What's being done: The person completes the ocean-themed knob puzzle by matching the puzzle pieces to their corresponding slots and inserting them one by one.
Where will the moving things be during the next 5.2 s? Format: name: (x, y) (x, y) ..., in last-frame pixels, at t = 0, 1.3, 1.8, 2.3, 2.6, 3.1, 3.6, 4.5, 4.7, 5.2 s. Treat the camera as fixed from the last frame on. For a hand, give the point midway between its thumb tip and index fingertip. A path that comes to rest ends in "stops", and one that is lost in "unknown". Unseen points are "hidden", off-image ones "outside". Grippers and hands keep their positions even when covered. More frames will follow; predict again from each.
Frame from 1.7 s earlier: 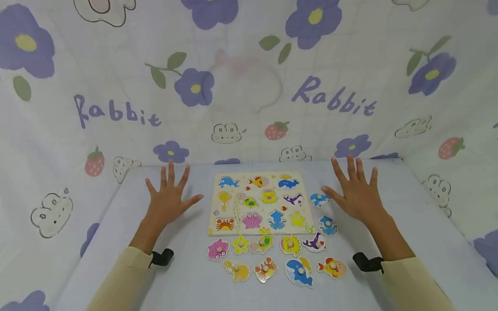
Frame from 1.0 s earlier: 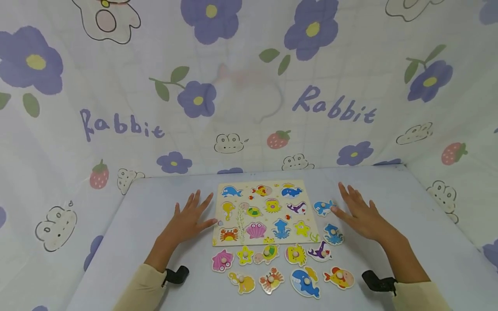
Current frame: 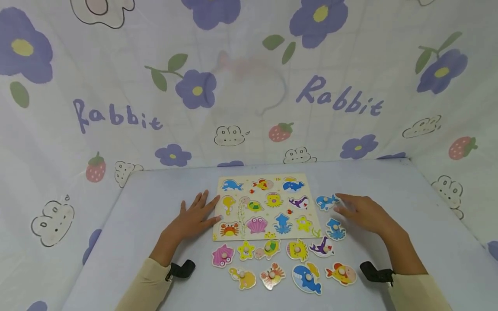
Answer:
light blue dolphin puzzle piece: (327, 202) (325, 203) (328, 204) (329, 206) (330, 206) (328, 206) (326, 203) (317, 201) (312, 201) (296, 200)
right hand: (331, 198) (323, 197) (324, 199) (325, 201) (325, 200) (326, 199) (324, 197) (316, 196) (312, 197) (297, 197)

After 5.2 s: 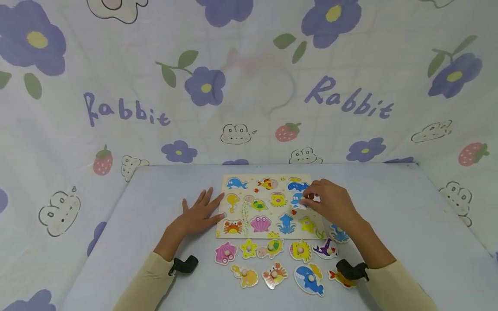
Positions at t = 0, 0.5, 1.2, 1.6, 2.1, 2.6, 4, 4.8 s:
light blue dolphin puzzle piece: (301, 200) (284, 193) (259, 184) (246, 184) (237, 183) stops
right hand: (302, 198) (286, 190) (263, 182) (252, 182) (243, 179) (242, 177) (240, 179) (246, 175)

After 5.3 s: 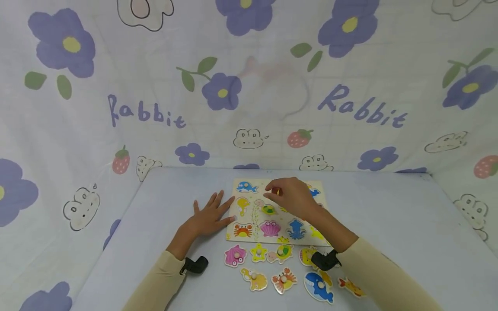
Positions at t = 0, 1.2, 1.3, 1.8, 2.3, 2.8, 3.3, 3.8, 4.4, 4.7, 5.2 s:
dark blue whale puzzle piece: (319, 286) (319, 286) (319, 286) (319, 286) (319, 285) (319, 285) (320, 282) (324, 258) (320, 226) (316, 212) (310, 198)
right hand: (268, 191) (303, 242) (306, 246) (313, 273) (317, 277) (317, 278) (319, 272) (322, 250) (318, 219) (315, 207) (311, 195)

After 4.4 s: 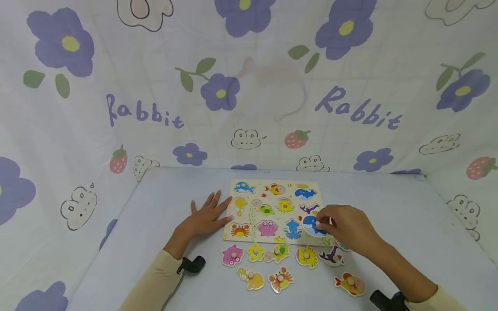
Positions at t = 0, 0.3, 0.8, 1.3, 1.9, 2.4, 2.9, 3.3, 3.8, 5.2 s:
dark blue whale puzzle piece: (317, 225) (312, 212) (307, 199) (306, 192) stops
right hand: (315, 219) (312, 207) (308, 195) (305, 189) (305, 188) (304, 188) (304, 188) (303, 188) (306, 187) (332, 217)

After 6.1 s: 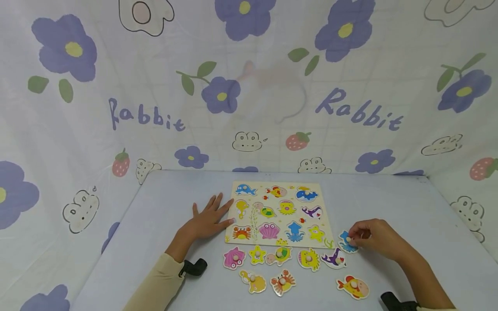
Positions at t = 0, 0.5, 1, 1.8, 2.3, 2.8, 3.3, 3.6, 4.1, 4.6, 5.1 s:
blue squid puzzle piece: (348, 241) (347, 241) (347, 241) (343, 238) (333, 237) (317, 236) (302, 232) (298, 230) stops
right hand: (342, 233) (341, 233) (341, 232) (338, 230) (329, 230) (315, 229) (302, 225) (298, 224) (294, 224) stops

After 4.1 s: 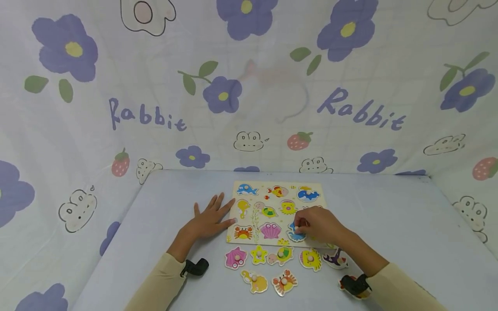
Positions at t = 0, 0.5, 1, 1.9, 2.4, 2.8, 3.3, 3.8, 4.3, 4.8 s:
right hand: (296, 224) (296, 224) (295, 225) (302, 230) (306, 243) (307, 249) (308, 252) stops

